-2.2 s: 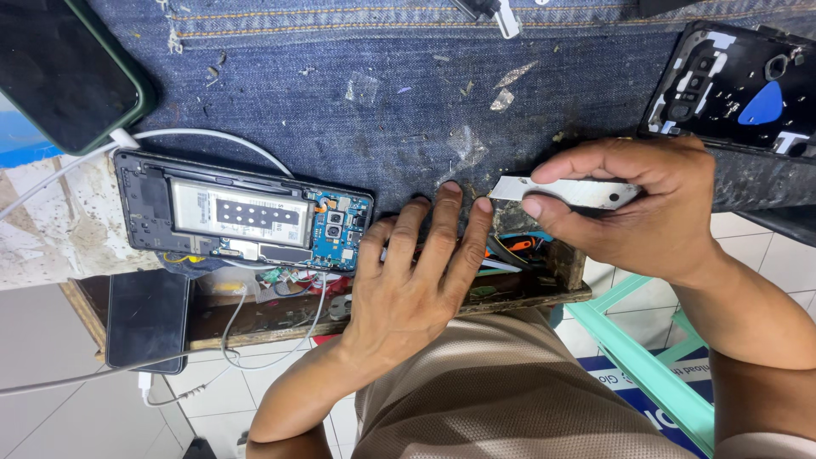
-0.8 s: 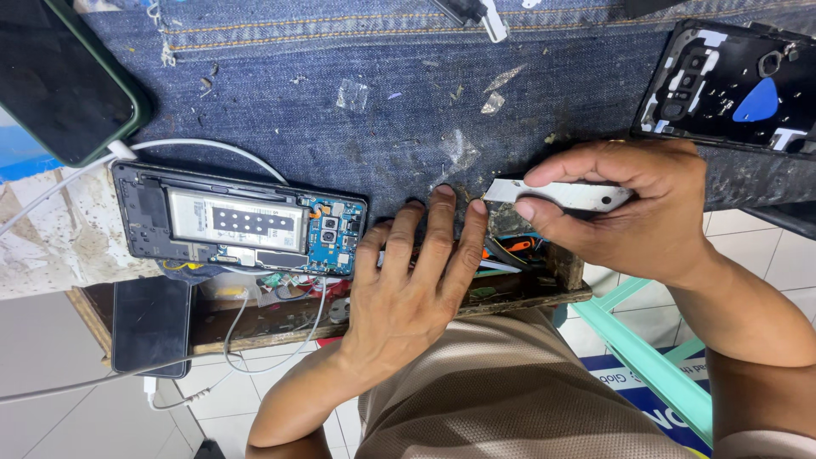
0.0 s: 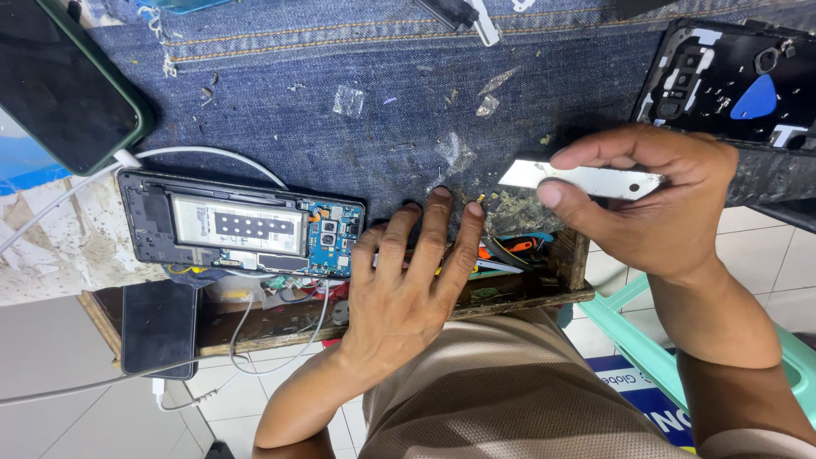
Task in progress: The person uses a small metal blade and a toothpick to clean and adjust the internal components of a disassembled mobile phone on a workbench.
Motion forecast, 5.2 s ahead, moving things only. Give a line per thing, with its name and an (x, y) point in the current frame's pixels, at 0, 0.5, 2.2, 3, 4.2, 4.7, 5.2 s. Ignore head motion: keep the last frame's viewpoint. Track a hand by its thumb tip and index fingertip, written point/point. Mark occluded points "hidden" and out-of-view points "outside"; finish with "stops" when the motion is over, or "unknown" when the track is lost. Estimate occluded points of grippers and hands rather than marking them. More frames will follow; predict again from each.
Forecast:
metal cutter blade: (581, 180) (627, 133) (612, 100) stops
left hand: (455, 259)/(471, 203) (455, 260)/(474, 204) (434, 271)/(451, 217) (434, 270)/(467, 211) (439, 264)/(473, 205) stops
right hand: (545, 182)/(568, 154) (600, 146)/(625, 124) outside outside outside unknown

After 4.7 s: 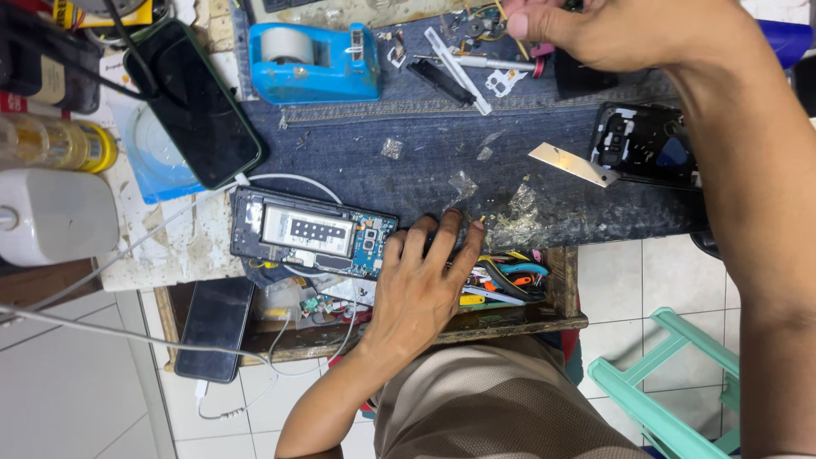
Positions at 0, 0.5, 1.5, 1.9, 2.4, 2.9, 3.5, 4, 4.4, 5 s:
wooden toothpick: hidden (549, 81) (514, 190) (503, 205) (500, 208) (501, 208) (498, 207) (503, 204) (500, 210) (514, 195)

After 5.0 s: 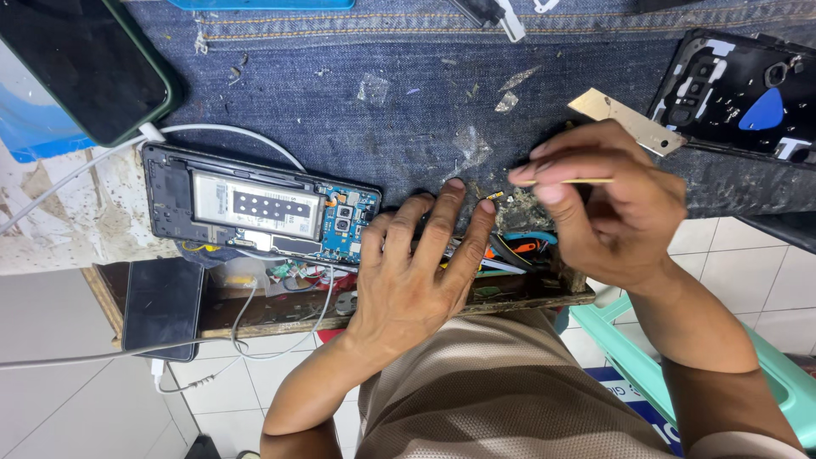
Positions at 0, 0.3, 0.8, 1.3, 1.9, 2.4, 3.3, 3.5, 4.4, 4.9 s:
wooden toothpick: (564, 181) (582, 171) (534, 198) stops
right hand: (534, 175)/(538, 169) (546, 167)/(555, 159) (505, 188)/(511, 189) (500, 187)/(506, 187) stops

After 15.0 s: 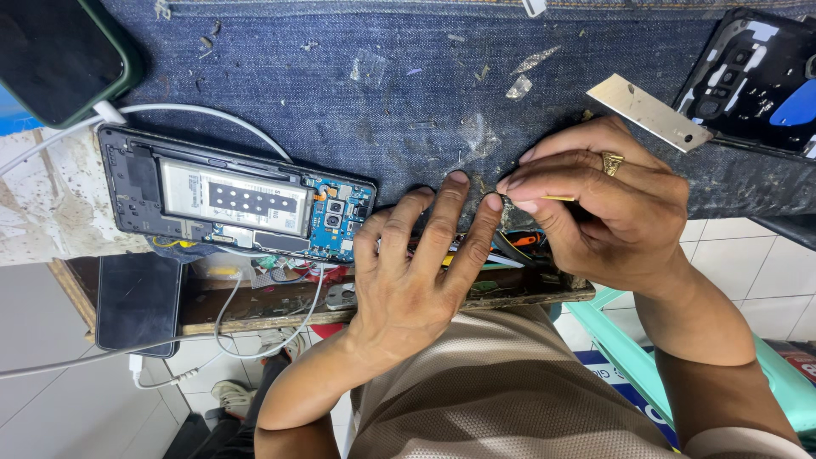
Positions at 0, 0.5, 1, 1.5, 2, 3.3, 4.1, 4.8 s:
metal cutter blade: (649, 112) (649, 112) (649, 112) (649, 112) (649, 112) (557, 197) (558, 194) (578, 205)
wooden toothpick: (543, 196) (547, 194) (538, 196) (542, 194) (701, 150) (563, 142) stops
right hand: (513, 185)/(514, 186) (513, 180)/(518, 181) (512, 179)/(510, 180) (515, 184)/(520, 180) (648, 146)/(658, 137) (548, 182)/(542, 162) (557, 177)/(551, 164) (574, 199)/(562, 210)

